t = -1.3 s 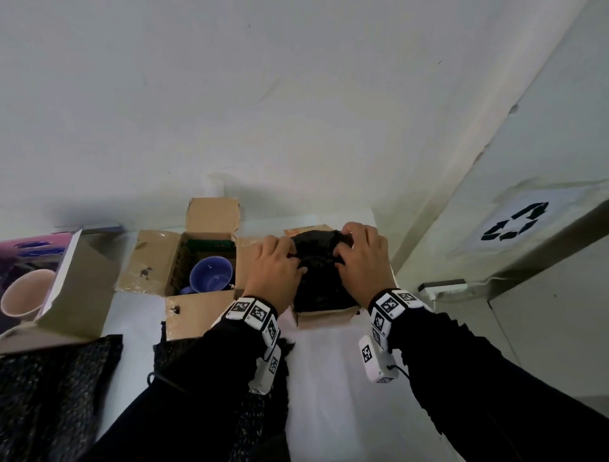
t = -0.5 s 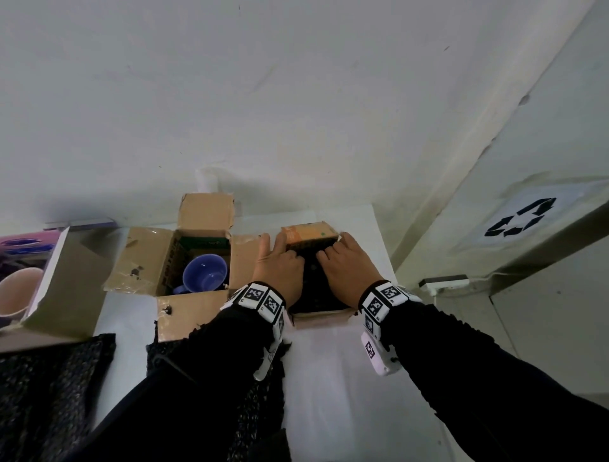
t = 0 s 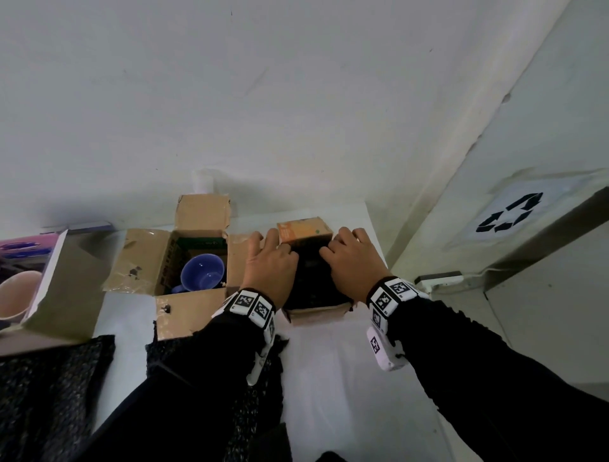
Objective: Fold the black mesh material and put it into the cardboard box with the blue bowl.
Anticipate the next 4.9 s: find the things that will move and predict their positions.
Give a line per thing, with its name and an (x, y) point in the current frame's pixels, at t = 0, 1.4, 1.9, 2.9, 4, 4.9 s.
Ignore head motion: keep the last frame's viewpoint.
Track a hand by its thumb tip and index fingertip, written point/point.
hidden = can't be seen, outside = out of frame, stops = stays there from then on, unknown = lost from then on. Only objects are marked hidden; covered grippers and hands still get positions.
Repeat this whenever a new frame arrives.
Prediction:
small brown cardboard box with lid: (313, 271) (323, 272) (309, 275) (322, 280) (321, 285) (329, 277)
black mesh piece: (310, 274) (315, 281) (306, 276) (328, 283) (330, 287) (325, 271)
left hand: (290, 265)/(288, 267) (309, 307)/(286, 293) (311, 325)/(291, 315) (320, 279)/(330, 258) (328, 273)/(319, 267) (283, 316)/(297, 307)
right hand: (339, 265)/(336, 263) (309, 276)/(296, 264) (328, 267)/(318, 258) (344, 290)/(343, 277) (328, 328)/(351, 316) (311, 319)/(324, 320)

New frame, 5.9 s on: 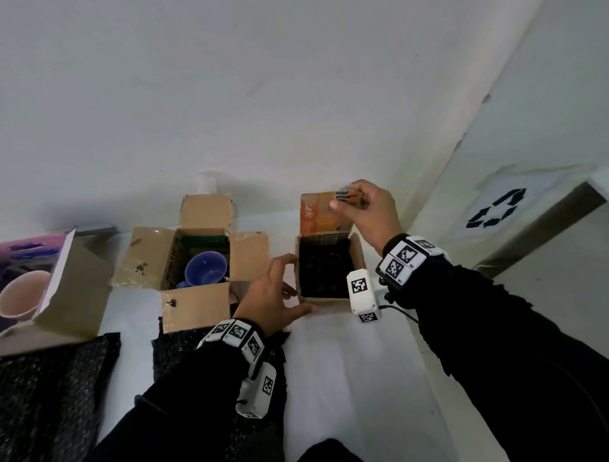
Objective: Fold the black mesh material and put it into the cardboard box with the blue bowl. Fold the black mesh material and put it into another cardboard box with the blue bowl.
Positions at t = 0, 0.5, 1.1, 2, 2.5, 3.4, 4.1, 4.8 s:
small brown cardboard box with lid: (327, 265) (329, 278) (331, 270) (332, 266) (332, 248) (337, 247) stops
black mesh piece: hidden hidden hidden hidden hidden (222, 367) (234, 373) (194, 358)
left hand: (313, 308)/(298, 259) (308, 303)/(296, 253) (311, 307)/(307, 281) (310, 307)/(305, 261) (313, 283)/(304, 241) (185, 419)/(184, 393) (217, 457)/(230, 388) (145, 366)/(154, 355)
right hand: (332, 203)/(340, 195) (339, 261)/(340, 260) (345, 308)/(342, 308) (348, 296)/(358, 274) (357, 270)/(363, 257) (212, 426)/(226, 376) (271, 360)/(267, 342) (233, 337)/(243, 327)

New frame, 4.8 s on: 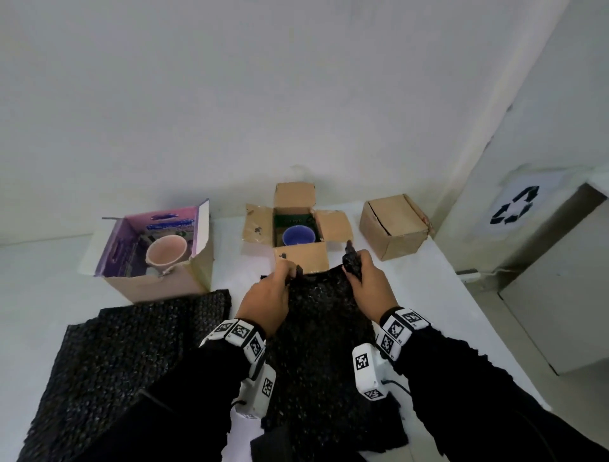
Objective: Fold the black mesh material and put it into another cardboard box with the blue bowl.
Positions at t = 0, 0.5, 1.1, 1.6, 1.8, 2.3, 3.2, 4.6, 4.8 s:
black mesh piece: (325, 276) (296, 214) (297, 217) (293, 226) (293, 220) stops
black mesh piece: hidden hidden hidden hidden hidden hidden (313, 284) (312, 276) (310, 261)
left hand: (284, 288)/(292, 278) (270, 218)/(278, 211) (286, 225)/(290, 211) (279, 224)/(280, 223) (280, 224)/(275, 217) (286, 221)/(278, 226) (294, 279)/(294, 259) (302, 287)/(296, 276) (292, 262)/(290, 256)
right hand: (344, 270)/(350, 264) (335, 209)/(328, 202) (310, 222)/(306, 219) (311, 222)/(306, 217) (316, 221)/(310, 213) (309, 217)/(307, 213) (326, 282)/(328, 277) (323, 289)/(335, 275) (326, 268)/(327, 265)

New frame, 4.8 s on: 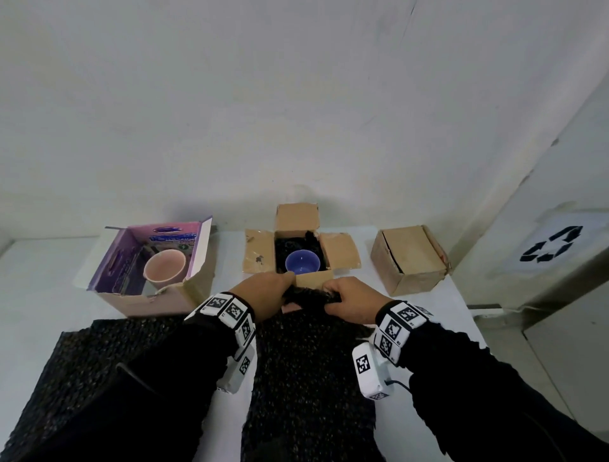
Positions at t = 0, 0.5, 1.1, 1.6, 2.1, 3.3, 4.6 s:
black mesh piece: (309, 297) (309, 256) (304, 270) (302, 270) (317, 272) hidden hidden
left hand: (290, 296)/(289, 288) (290, 250)/(295, 247) (293, 276)/(298, 278) (294, 272)/(292, 279) (292, 268)/(297, 277) (291, 261)/(287, 266) (290, 286)/(295, 273)
right hand: (326, 308)/(327, 305) (321, 258)/(312, 245) (304, 271)/(320, 274) (307, 266)/(314, 261) (307, 265)/(314, 270) (315, 270)/(327, 276) (321, 277)/(322, 265)

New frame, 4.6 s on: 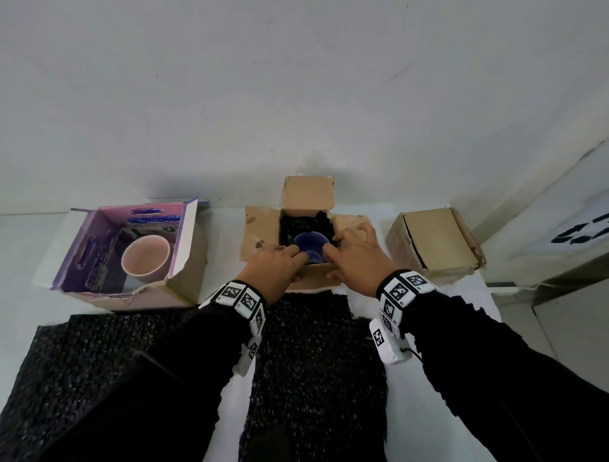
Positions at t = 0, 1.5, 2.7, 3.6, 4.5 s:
black mesh piece: (322, 322) (316, 321) (328, 291) (303, 232) (295, 244)
left hand: (293, 280)/(298, 266) (277, 321)/(287, 309) (308, 277)/(282, 285) (281, 259)/(287, 245) (277, 270)/(279, 248)
right hand: (329, 272)/(330, 257) (344, 331)/(347, 315) (320, 259)/(319, 279) (308, 214)/(302, 206) (293, 230)/(291, 227)

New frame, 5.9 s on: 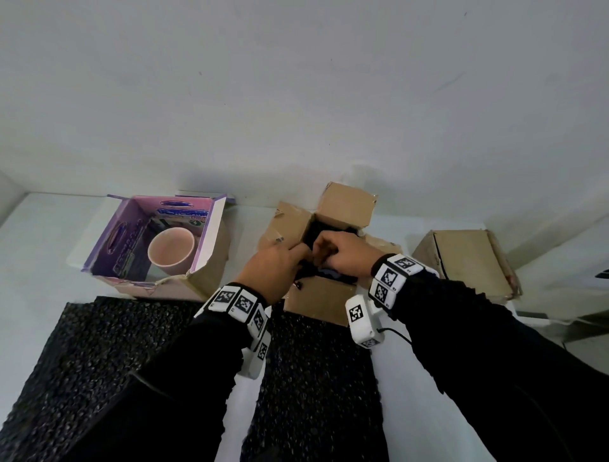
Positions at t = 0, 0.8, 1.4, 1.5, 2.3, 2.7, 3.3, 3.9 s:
black mesh piece: (322, 259) (314, 261) (321, 254) (321, 253) (316, 252) (314, 248) (309, 253) (309, 253)
left hand: (296, 270)/(303, 265) (295, 276)/(305, 263) (305, 274)/(299, 273) (303, 273)/(304, 266) (309, 279)/(298, 276) (300, 286)/(297, 274) (308, 302)/(310, 274) (304, 401)/(298, 357)
right hand: (331, 263)/(315, 255) (330, 268)/(309, 269) (337, 255)/(315, 236) (334, 255)/(316, 230) (353, 255)/(335, 255) (345, 255)/(331, 254) (355, 300)/(363, 310) (334, 359)/(345, 359)

